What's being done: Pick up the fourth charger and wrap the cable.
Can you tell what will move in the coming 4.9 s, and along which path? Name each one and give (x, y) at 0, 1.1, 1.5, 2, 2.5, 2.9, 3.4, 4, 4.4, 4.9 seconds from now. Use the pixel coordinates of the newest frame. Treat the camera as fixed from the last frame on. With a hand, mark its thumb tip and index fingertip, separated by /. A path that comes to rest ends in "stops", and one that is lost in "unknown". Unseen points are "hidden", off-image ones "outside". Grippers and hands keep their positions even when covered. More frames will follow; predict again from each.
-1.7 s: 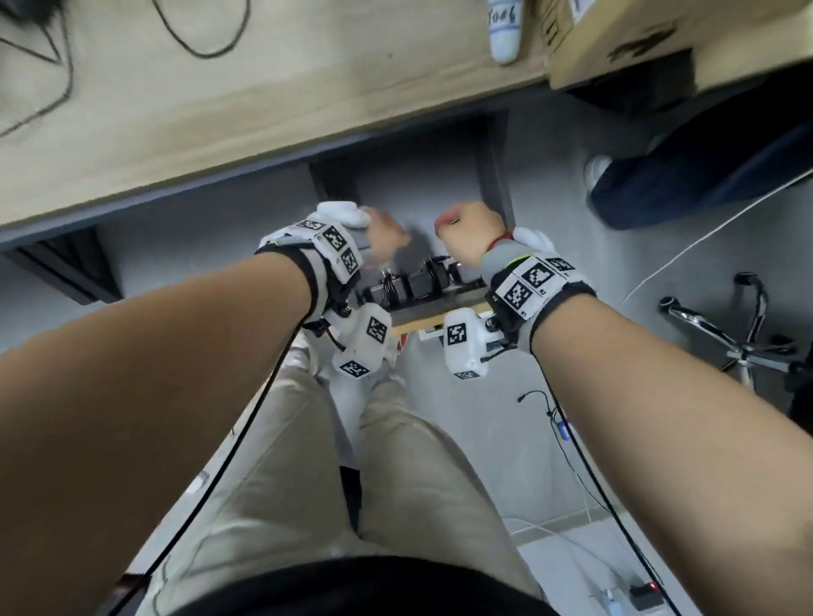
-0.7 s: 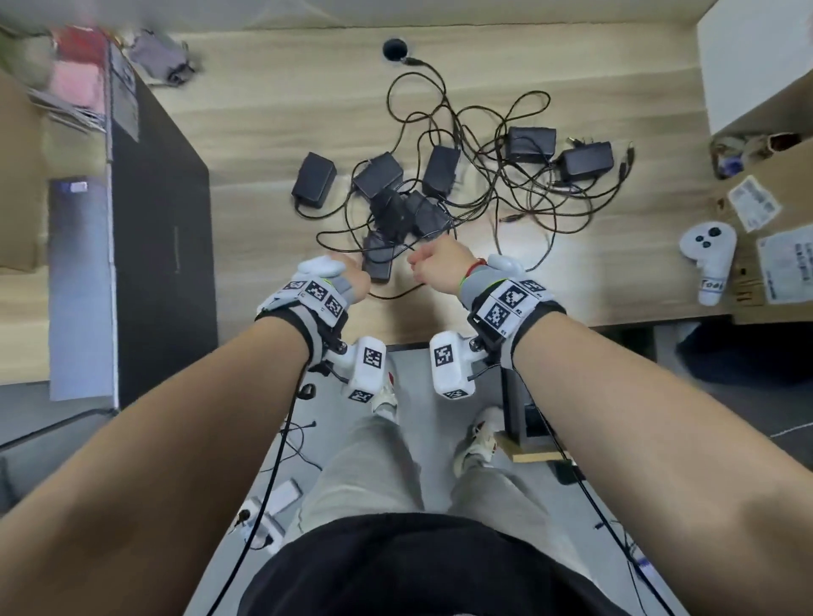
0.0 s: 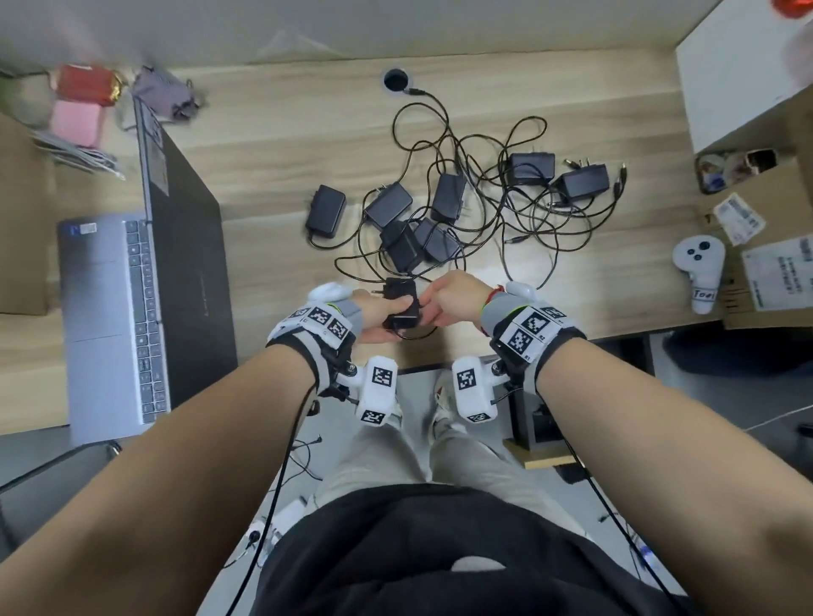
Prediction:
black charger with cable: (401, 304) (484, 67) (489, 29) outside (478, 69) (489, 117) (468, 7) (444, 30) (492, 89) (490, 26)
left hand: (413, 299)/(400, 316) outside/(503, 49) outside/(490, 10) outside (537, 63)/(487, 55) (563, 126)/(515, 106) outside (506, 6)/(433, 19) (538, 100)/(494, 76) outside/(526, 1)
right hand: (425, 313)/(421, 313) (541, 22)/(525, 87) outside/(524, 59) (546, 47)/(544, 100) outside outside (504, 29)/(508, 73) (527, 44)/(524, 99) outside (525, 5)/(506, 57)

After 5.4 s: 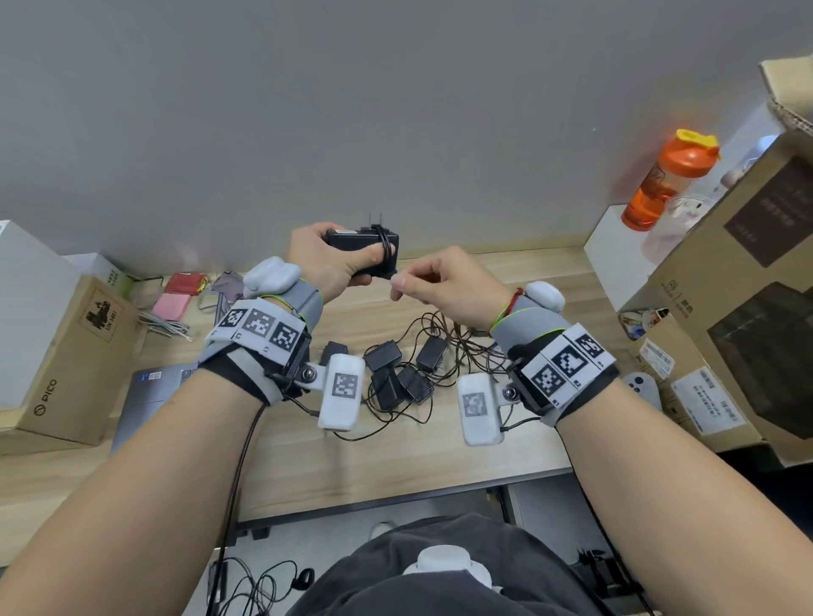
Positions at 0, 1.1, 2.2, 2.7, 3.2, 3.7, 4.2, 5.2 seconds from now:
black charger with cable: (365, 250) (384, 220) (411, 254) (366, 234) (385, 263) (391, 262) (388, 242) (390, 249)
left hand: (388, 246)/(359, 244) (407, 213)/(383, 217) (433, 258)/(409, 250) (385, 225)/(362, 231) (409, 257)/(381, 256) (407, 258)/(389, 254) (394, 247)/(390, 226) (391, 227)/(400, 233)
right hand: (394, 277)/(395, 297) (408, 258)/(398, 280) (431, 226)/(433, 249) (400, 270)/(396, 289) (403, 247)/(407, 249) (412, 231)/(416, 227) (400, 255)/(420, 233) (401, 252)/(416, 219)

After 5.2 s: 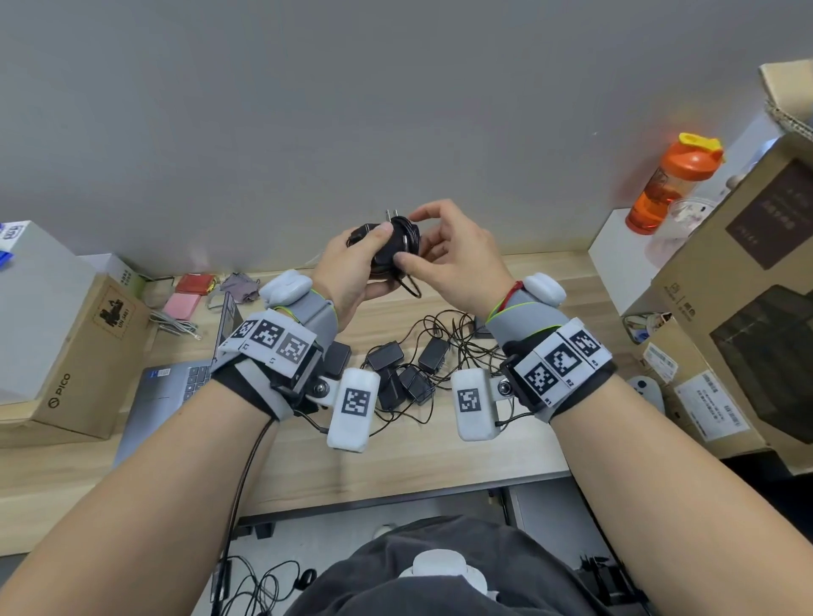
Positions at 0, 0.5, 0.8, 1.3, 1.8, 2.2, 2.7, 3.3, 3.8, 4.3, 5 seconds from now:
black charger with cable: (387, 248) (397, 253) (395, 252) (401, 248) (400, 245) (407, 239) (400, 241) (403, 253) (398, 252) (399, 256) (400, 248)
left hand: (389, 227)/(398, 233) (402, 243)/(397, 237) (413, 235)/(395, 236) (422, 250)/(401, 233) (432, 264)/(402, 236) (426, 263)/(403, 229) (412, 258)/(398, 231) (416, 254)/(400, 240) (408, 232)/(410, 243) (409, 234)/(409, 250) (409, 226)/(410, 242)
right hand: (398, 251)/(413, 219) (415, 254)/(425, 232) (403, 258)/(420, 232) (415, 241)/(425, 233) (415, 243)/(427, 235) (429, 249)/(432, 233) (423, 250)/(426, 222) (417, 265)/(433, 234) (427, 250)/(420, 231) (431, 249)/(431, 247) (436, 240)/(434, 238)

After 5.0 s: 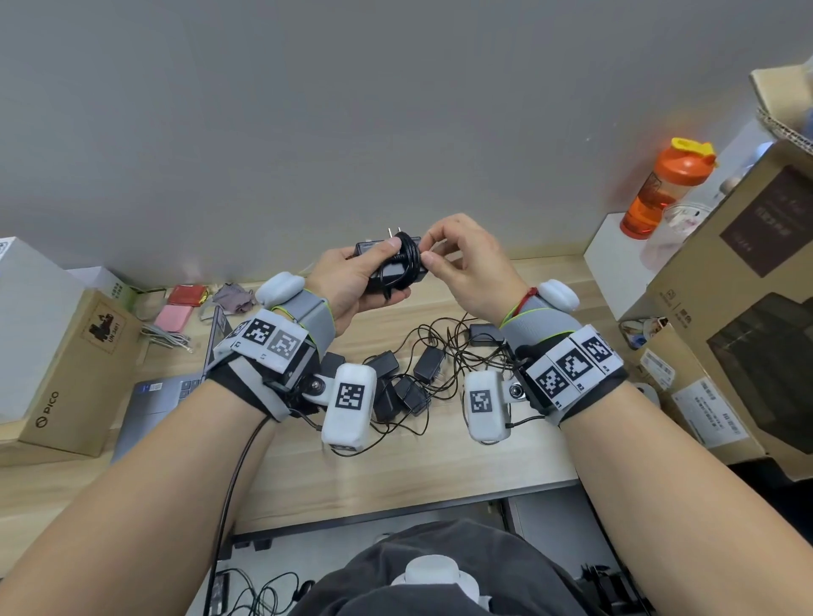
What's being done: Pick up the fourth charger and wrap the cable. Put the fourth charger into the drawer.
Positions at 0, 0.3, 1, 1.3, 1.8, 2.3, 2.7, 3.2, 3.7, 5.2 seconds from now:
black charger with cable: (390, 263) (389, 266) (406, 278) (415, 290) (429, 323) (443, 346) (459, 384) (578, 446) (602, 551) (548, 558)
left hand: (398, 241)/(400, 256) (399, 244)/(401, 259) (412, 253)/(417, 272) (421, 270)/(421, 281) (442, 313)/(435, 315) (446, 332)/(445, 339) (465, 407)/(459, 378) (551, 463)/(533, 436) (576, 583)/(568, 544) (533, 557)/(520, 545)
right hand: (426, 254)/(424, 252) (412, 260)/(410, 252) (449, 228)/(453, 228) (441, 245)/(444, 251) (441, 273)/(446, 280) (471, 311)/(446, 330) (471, 375)/(464, 378) (576, 447)/(582, 430) (602, 553)/(604, 528) (552, 554)/(566, 537)

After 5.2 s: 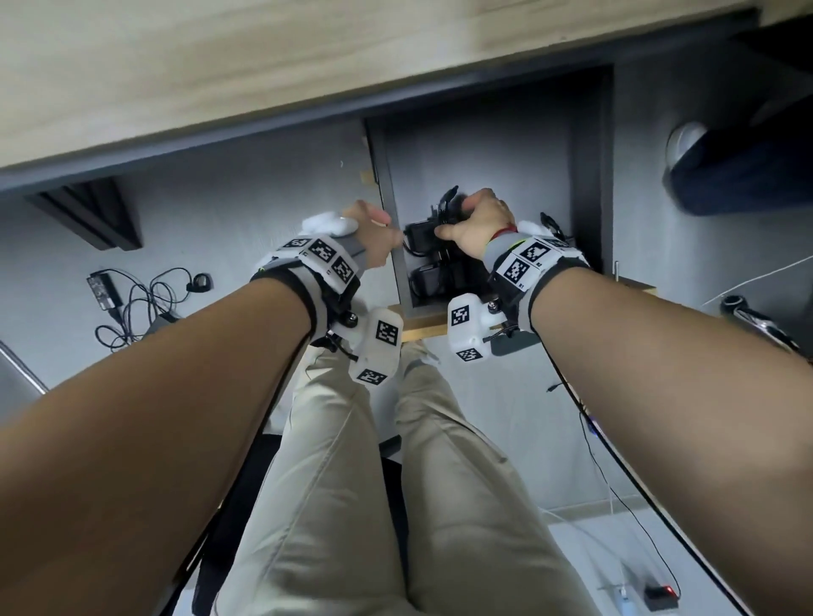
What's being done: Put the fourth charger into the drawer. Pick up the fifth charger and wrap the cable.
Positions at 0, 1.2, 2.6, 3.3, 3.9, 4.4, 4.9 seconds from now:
left hand: (401, 233)/(387, 219) outside unknown
right hand: (435, 227)/(465, 204) outside unknown

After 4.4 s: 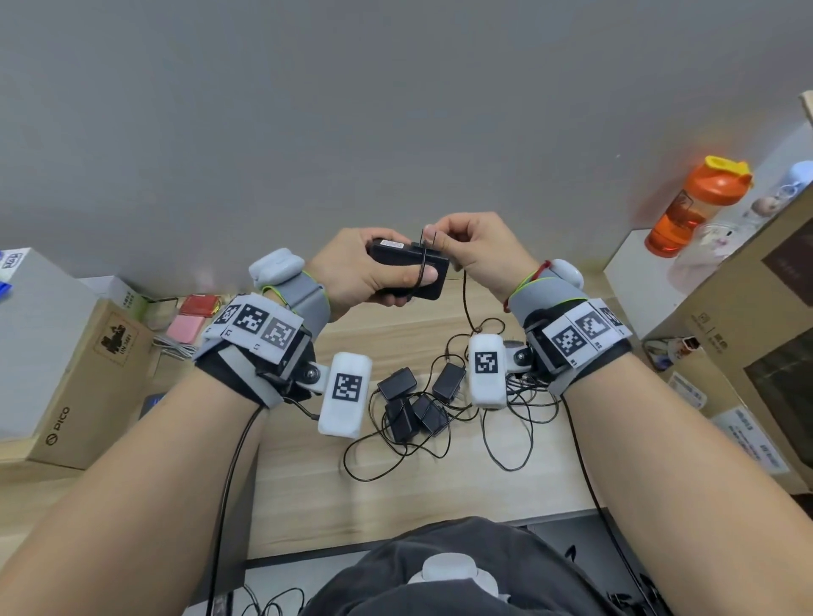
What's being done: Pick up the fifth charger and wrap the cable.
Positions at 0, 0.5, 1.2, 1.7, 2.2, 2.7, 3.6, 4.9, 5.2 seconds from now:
black charger with cable: (409, 267) (381, 227) (411, 270) (401, 234) (379, 237) (399, 254) (373, 226) (381, 208) (360, 228)
left hand: (430, 276)/(417, 261) (405, 220)/(384, 219) (429, 280)/(413, 264) (426, 235)/(406, 228) (403, 239)/(380, 230) (421, 268)/(403, 249) (399, 226)/(373, 221) (406, 203)/(383, 204) (385, 227)/(358, 223)
right hand: (423, 229)/(428, 249) (405, 265)/(395, 281) (425, 219)/(441, 231) (421, 241)/(422, 272) (409, 263)/(406, 271) (430, 202)/(430, 211) (409, 241)/(407, 252) (404, 254)/(394, 274) (397, 260)/(392, 270)

